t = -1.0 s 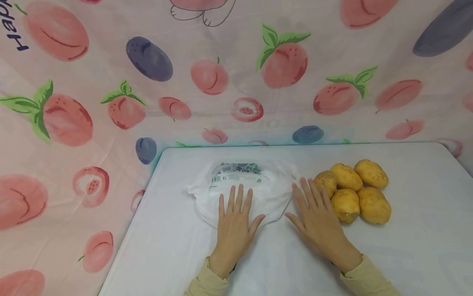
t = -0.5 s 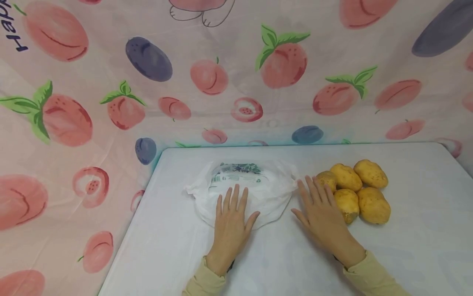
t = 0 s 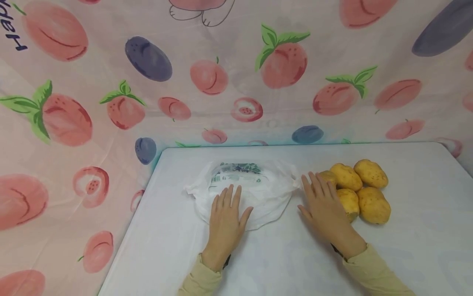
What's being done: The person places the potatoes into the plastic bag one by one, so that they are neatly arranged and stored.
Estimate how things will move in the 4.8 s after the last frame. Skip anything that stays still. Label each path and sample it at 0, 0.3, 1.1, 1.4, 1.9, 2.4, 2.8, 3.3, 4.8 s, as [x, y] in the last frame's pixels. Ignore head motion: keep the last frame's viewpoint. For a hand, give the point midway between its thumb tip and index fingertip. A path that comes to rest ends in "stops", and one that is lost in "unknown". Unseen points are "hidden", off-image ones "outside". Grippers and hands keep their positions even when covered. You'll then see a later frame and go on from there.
yellow potato: [326, 181] [326, 181] [326, 181] [326, 181] [326, 181] [326, 181] [326, 181] [321, 185] [309, 176]
left hand: [247, 197] [241, 194] [225, 189] [218, 187] [210, 184] [208, 186] stops
right hand: [302, 192] [304, 190] [308, 186] [310, 186] [314, 185] [314, 187] [315, 188] [314, 187] [301, 178]

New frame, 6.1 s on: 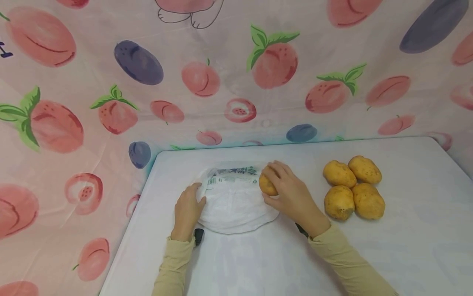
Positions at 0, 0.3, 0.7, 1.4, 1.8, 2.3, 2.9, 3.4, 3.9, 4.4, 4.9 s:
yellow potato: [271, 182] [264, 184] [255, 185] [243, 184] [238, 184] [230, 184] [222, 186] [219, 188] [218, 183] [216, 179] [215, 177]
right hand: [264, 183] [258, 185] [249, 186] [238, 185] [233, 185] [224, 185] [216, 186] [214, 188] [214, 183] [212, 179] [211, 177]

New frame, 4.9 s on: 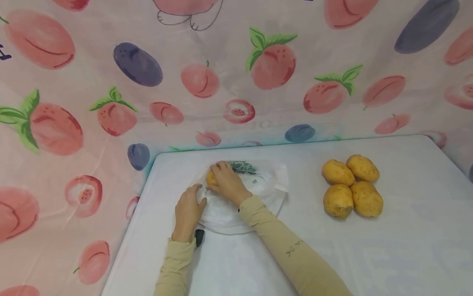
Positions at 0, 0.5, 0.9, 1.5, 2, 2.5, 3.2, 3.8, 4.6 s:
right hand: [211, 178] [211, 177] [212, 179] [214, 181] [220, 182] [227, 183] [242, 182] [257, 184] [279, 190]

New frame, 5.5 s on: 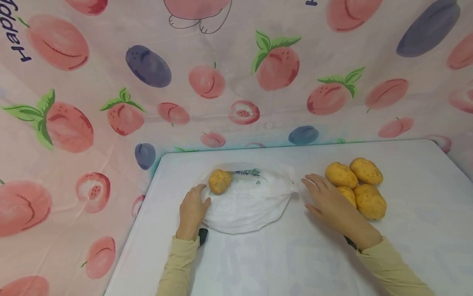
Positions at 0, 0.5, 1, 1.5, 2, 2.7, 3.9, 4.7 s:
yellow potato: [342, 201] [342, 201] [342, 201] [342, 201] [340, 202] [335, 200] [316, 186] [291, 181]
right hand: [305, 192] [316, 195] [324, 201] [326, 206] [326, 208] [320, 203] [302, 187] [278, 185]

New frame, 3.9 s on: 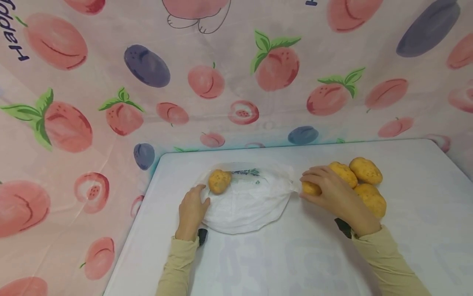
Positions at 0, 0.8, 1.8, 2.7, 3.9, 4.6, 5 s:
yellow potato: [316, 187] [291, 181] [260, 181] [245, 180] [235, 177] stops
right hand: [302, 188] [277, 185] [249, 187] [235, 185] [228, 179] [229, 180] [235, 177]

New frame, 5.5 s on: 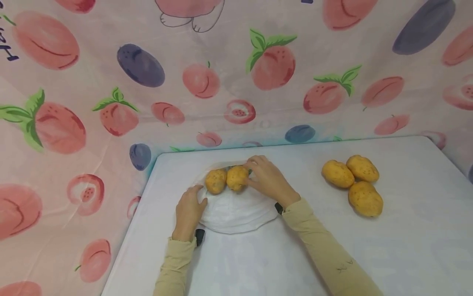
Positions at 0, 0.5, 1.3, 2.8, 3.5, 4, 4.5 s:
yellow potato: [338, 173] [338, 173] [338, 173] [337, 174] [336, 173] [325, 170] [309, 173]
right hand: [245, 173] [262, 173] [291, 170] [323, 173] [325, 172] [316, 170] [300, 173]

